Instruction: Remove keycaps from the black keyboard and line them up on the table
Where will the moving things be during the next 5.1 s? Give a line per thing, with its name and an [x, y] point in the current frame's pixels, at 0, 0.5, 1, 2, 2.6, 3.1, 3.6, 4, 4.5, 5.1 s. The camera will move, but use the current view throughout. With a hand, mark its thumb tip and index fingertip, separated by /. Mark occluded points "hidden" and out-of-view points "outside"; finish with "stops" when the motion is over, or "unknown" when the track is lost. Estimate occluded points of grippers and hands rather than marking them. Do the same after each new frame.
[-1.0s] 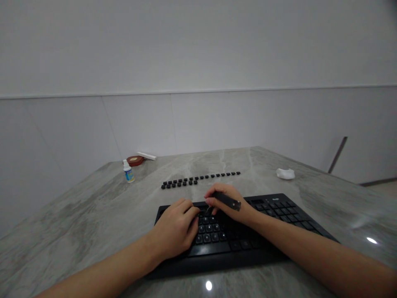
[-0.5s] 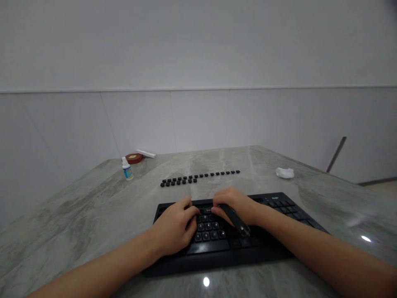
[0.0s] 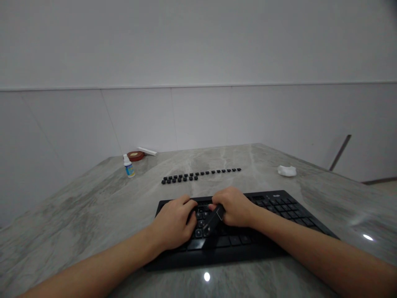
black-handled prying tool: [215, 219] [214, 208] [210, 217] [222, 229] [223, 229] [215, 222] [212, 201] stops
left hand: [195, 213]/[199, 209] [196, 217]/[202, 216] [195, 220]/[208, 211] [198, 217]/[207, 213] [198, 218]/[207, 213] [197, 218]/[206, 214] [197, 217]/[204, 215] [197, 218]/[209, 207] [197, 217]/[205, 206] [197, 218]/[211, 206]
right hand: [213, 208]/[221, 214] [214, 207]/[218, 212] [217, 209]/[214, 210] [216, 210]/[215, 210] [217, 211]/[212, 210] [223, 213]/[212, 212] [213, 206]/[217, 208] stops

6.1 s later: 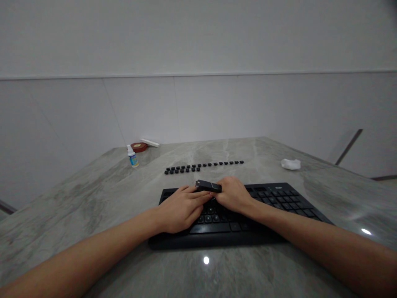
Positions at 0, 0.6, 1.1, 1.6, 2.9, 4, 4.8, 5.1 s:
black-handled prying tool: [210, 186] [210, 187] [210, 188] [210, 188] [211, 188] [222, 179] [222, 187] [232, 183]
left hand: [202, 207]/[217, 196] [202, 208]/[218, 197] [203, 208]/[218, 197] [202, 208]/[218, 197] [202, 207]/[218, 197] [199, 207]/[213, 192] [200, 205]/[209, 190] [200, 205]/[213, 193]
right hand: [217, 193]/[217, 199] [218, 194]/[219, 200] [218, 194]/[219, 200] [219, 194]/[219, 200] [218, 193]/[219, 200] [221, 185]/[229, 194] [220, 189]/[224, 196] [225, 182]/[219, 184]

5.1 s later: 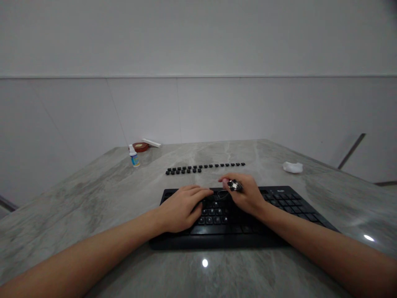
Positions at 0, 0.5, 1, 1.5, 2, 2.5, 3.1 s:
black-handled prying tool: [234, 185] [225, 203] [214, 203] [222, 175] [210, 165] [207, 168] [207, 168]
right hand: [226, 184]/[221, 186] [228, 199]/[217, 196] [218, 197]/[214, 196] [221, 177]/[220, 178] [208, 168]/[212, 172] [207, 171]/[208, 172] [210, 171]/[208, 171]

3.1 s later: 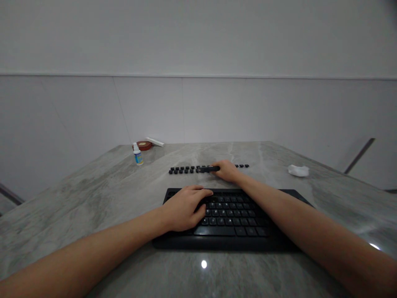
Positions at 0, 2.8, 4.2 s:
black-handled prying tool: [210, 169] [213, 162] [249, 183]
left hand: [205, 207]/[215, 195] [205, 207]/[215, 195] [206, 209]/[210, 187]
right hand: [213, 171]/[211, 172] [209, 167]/[210, 171] [223, 175]/[234, 190]

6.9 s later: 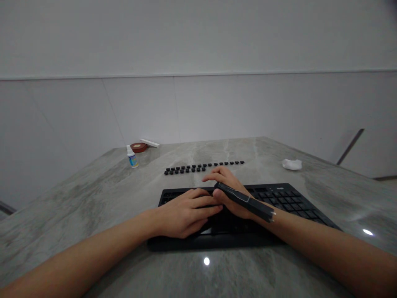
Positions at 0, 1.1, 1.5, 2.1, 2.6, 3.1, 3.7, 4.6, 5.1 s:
black-handled prying tool: [243, 200] [236, 182] [242, 171] [239, 172] [239, 176] [234, 194] [233, 211] [226, 216] [227, 213]
left hand: [206, 221]/[225, 211] [203, 210]/[213, 202] [205, 211]/[213, 207] [208, 219]/[222, 212] [207, 223]/[224, 214] [204, 211]/[212, 209] stops
right hand: [214, 192]/[204, 182] [214, 191]/[209, 193] [223, 180]/[219, 181] [221, 183]/[218, 186] [221, 188]/[217, 191] [218, 187]/[211, 192] [222, 201]/[232, 204] [218, 202]/[229, 207] [218, 204]/[230, 208]

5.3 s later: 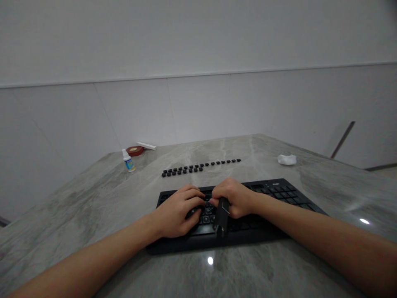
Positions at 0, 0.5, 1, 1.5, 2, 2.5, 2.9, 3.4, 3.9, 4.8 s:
black-handled prying tool: [222, 216] [223, 220] [227, 205] [222, 201] [222, 201] [219, 204] [218, 204] [226, 199] [227, 200] [243, 168]
left hand: [199, 212]/[209, 209] [200, 211]/[210, 207] [203, 222]/[216, 201] [209, 240]/[215, 199] [209, 240]/[215, 198] [209, 240]/[216, 198] [209, 240]/[216, 198] [208, 241]/[218, 208] [209, 242]/[216, 215] [210, 259]/[225, 211]
right hand: [213, 204]/[224, 208] [214, 205]/[225, 208] [224, 200]/[233, 202] [228, 203]/[233, 205] [227, 202]/[232, 206] [226, 203]/[230, 208] [228, 202]/[230, 206] [233, 199]/[238, 203] [235, 200]/[241, 203] [251, 177]/[254, 176]

